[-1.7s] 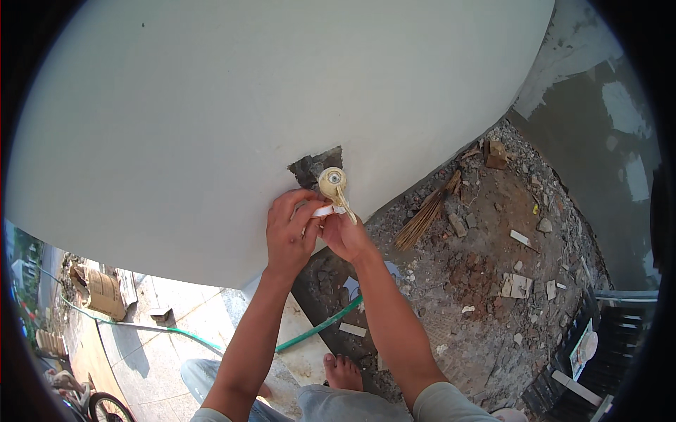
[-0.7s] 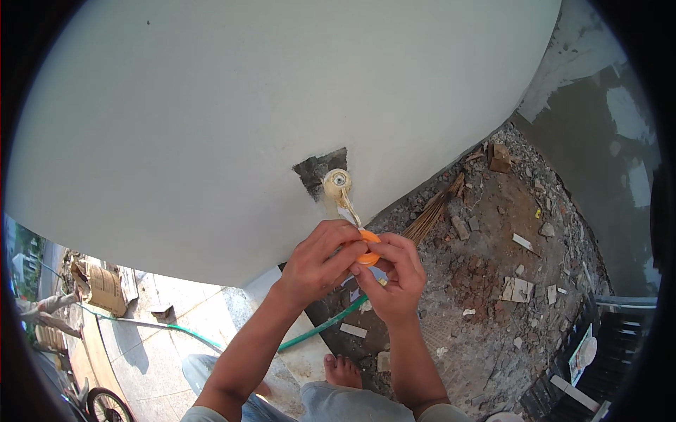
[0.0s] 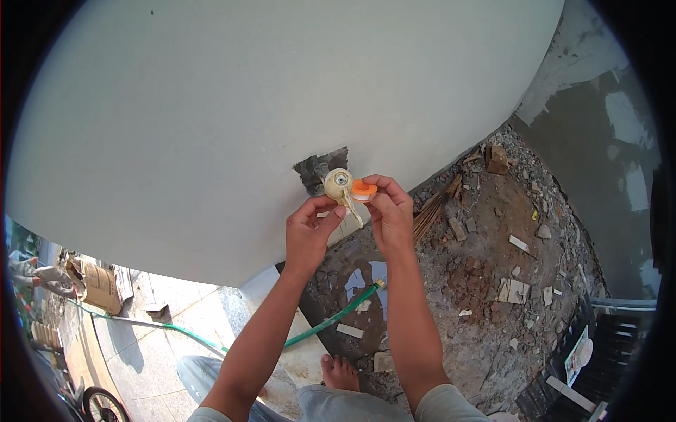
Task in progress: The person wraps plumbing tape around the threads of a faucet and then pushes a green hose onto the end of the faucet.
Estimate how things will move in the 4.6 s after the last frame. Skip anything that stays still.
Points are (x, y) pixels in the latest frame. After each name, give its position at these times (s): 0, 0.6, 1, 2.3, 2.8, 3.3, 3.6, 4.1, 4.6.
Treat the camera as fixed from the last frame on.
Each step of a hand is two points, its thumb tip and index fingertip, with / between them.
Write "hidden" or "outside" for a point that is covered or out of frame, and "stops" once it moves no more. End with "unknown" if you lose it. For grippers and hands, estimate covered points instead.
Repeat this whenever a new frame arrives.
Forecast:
orange roll of plumbing tape: (364, 190) (328, 208) (324, 215) (354, 194) (326, 207) (356, 235) (380, 207) (359, 205) (339, 203)
left hand: (341, 209)/(336, 197) (325, 211)/(324, 195) (323, 224)/(327, 220) (330, 202)/(328, 187) (325, 213)/(322, 202) (352, 246)/(354, 237) (342, 234)/(339, 215) (344, 202)/(336, 177) (331, 204)/(328, 192)
right hand: (372, 194)/(366, 178) (347, 183)/(342, 181) (377, 216)/(376, 210) (365, 177)/(342, 179) (371, 192)/(361, 187) (366, 232)/(362, 222) (388, 190)/(389, 190) (370, 165)/(366, 169) (368, 175)/(362, 174)

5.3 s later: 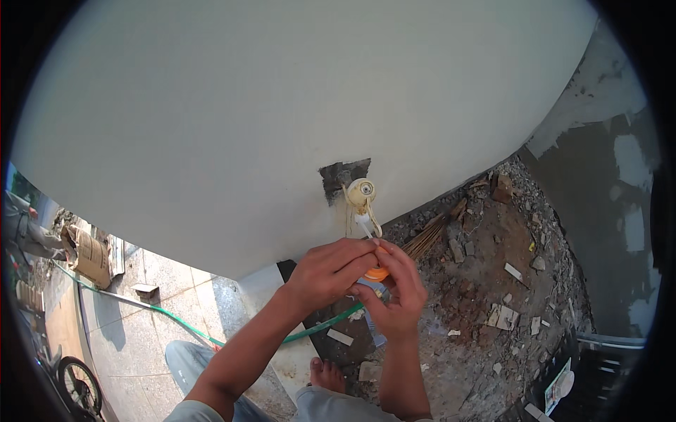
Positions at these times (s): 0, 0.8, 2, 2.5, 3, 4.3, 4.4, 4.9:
orange roll of plumbing tape: (375, 271) hidden (386, 237) (375, 205) (337, 224) (352, 211) (350, 211) (346, 237)
left hand: (366, 268)/(373, 254) (353, 213)/(353, 192) (368, 261)/(375, 244) (350, 213)/(349, 196) (342, 225)/(343, 215) (354, 217)/(356, 201) (353, 219)/(352, 202) (350, 239)/(352, 230)
right hand: (357, 279)/(382, 245) (377, 202)/(368, 190) (390, 237)/(387, 217) (379, 180)/(375, 190) (369, 194)/(359, 207) (359, 184)/(353, 194) (357, 182)/(351, 191) (379, 231)/(367, 236)

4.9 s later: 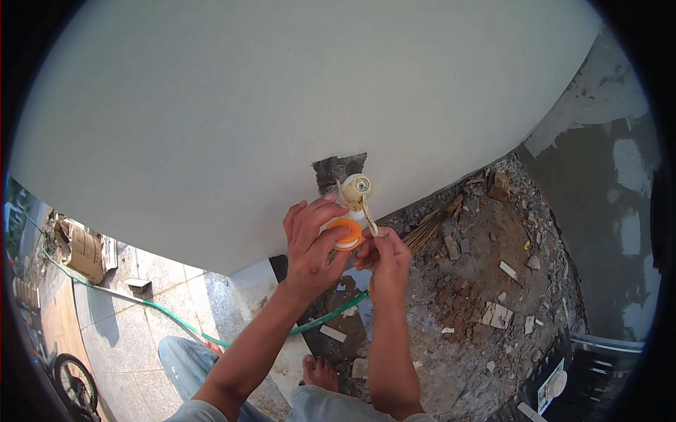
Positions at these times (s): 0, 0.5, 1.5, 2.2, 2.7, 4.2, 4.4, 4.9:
orange roll of plumbing tape: (343, 234) (404, 232) hidden (340, 225) (353, 234) (388, 186) (376, 194) (339, 215)
left hand: (347, 237)/(349, 227) (353, 243)/(349, 225) (354, 207)/(352, 191) (353, 227)/(337, 219) (345, 239)/(351, 230) (355, 215)/(356, 201) (348, 211)/(349, 191) (339, 217)/(337, 208)
right hand: (377, 229)/(365, 234) (409, 213)/(403, 214) (371, 165)/(362, 177) (366, 231)/(362, 228) (358, 246)/(360, 222) (388, 181)/(391, 173) (350, 196)/(355, 186) (346, 225)/(348, 212)

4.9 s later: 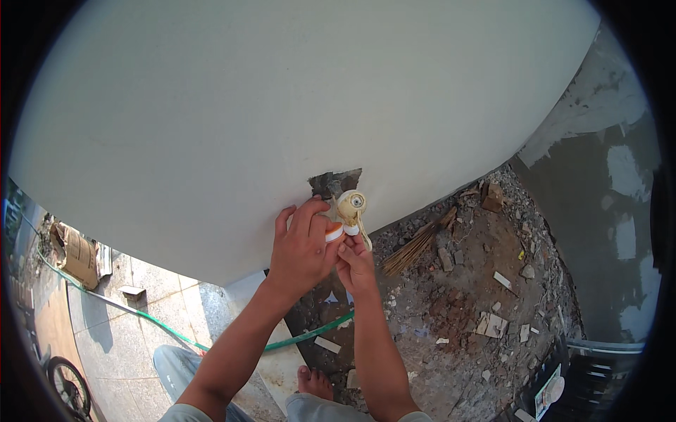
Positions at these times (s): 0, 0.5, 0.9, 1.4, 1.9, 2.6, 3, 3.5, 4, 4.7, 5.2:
orange roll of plumbing tape: (334, 231) (349, 266) (387, 242) (385, 206) (386, 281) (384, 338) stops
green garden hose: (304, 337) (304, 337) (304, 337) (304, 337) (304, 337) (301, 295) (313, 264) (268, 320) (286, 312) (288, 319) (290, 324)
left hand: (333, 232)/(331, 223) (338, 269)/(345, 259) (348, 243)/(342, 226) (362, 225)/(355, 221) (360, 216)/(358, 223) (350, 206)/(337, 230) (313, 273)/(313, 252) (328, 280)/(331, 272) (344, 269)/(344, 262) (343, 281)/(344, 273) (346, 285)/(343, 271)
right hand: (340, 238)/(342, 226) (372, 259)/(353, 257) (399, 231)/(386, 235) (381, 204)/(385, 202) (380, 310)/(382, 311) (336, 232)/(338, 212) (329, 233)/(340, 206) (332, 232)/(335, 217) (352, 227)/(331, 229) (356, 230)/(328, 226) (365, 220)/(332, 231)

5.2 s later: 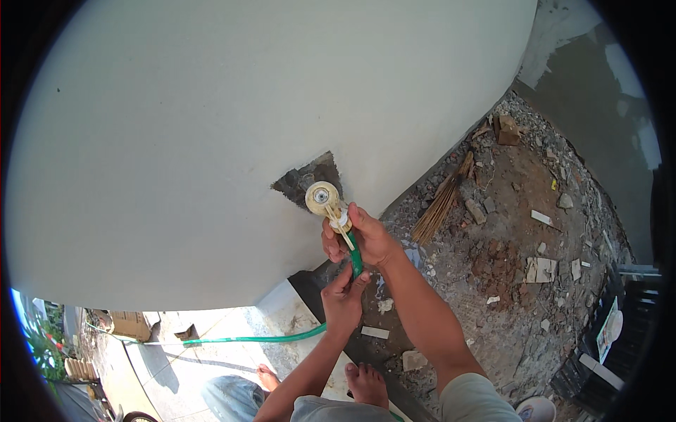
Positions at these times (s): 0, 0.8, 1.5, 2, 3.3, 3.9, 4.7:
right hand: (356, 203)/(325, 226) (343, 191)/(317, 212) (327, 236)/(336, 231) (328, 239)/(337, 236) (319, 222)/(330, 227) (322, 211)/(341, 216) (323, 208)/(343, 215)

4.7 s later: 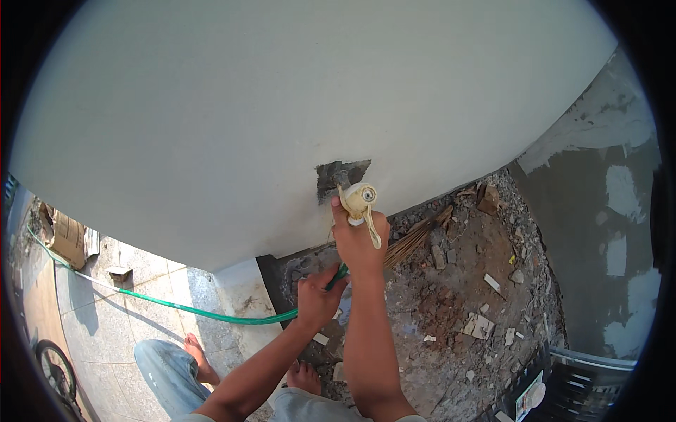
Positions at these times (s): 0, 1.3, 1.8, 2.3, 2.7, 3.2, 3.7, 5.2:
green garden hose: (287, 315) (284, 307) (284, 308) (257, 313) (269, 307) (268, 306) (263, 308) (261, 308)
right hand: (329, 205)/(343, 218) (327, 218)/(339, 223) (348, 235)/(349, 237) (328, 204)/(335, 222) (324, 221)/(337, 225) (342, 239)/(350, 240) (329, 207)/(337, 219) (335, 233)/(346, 236)

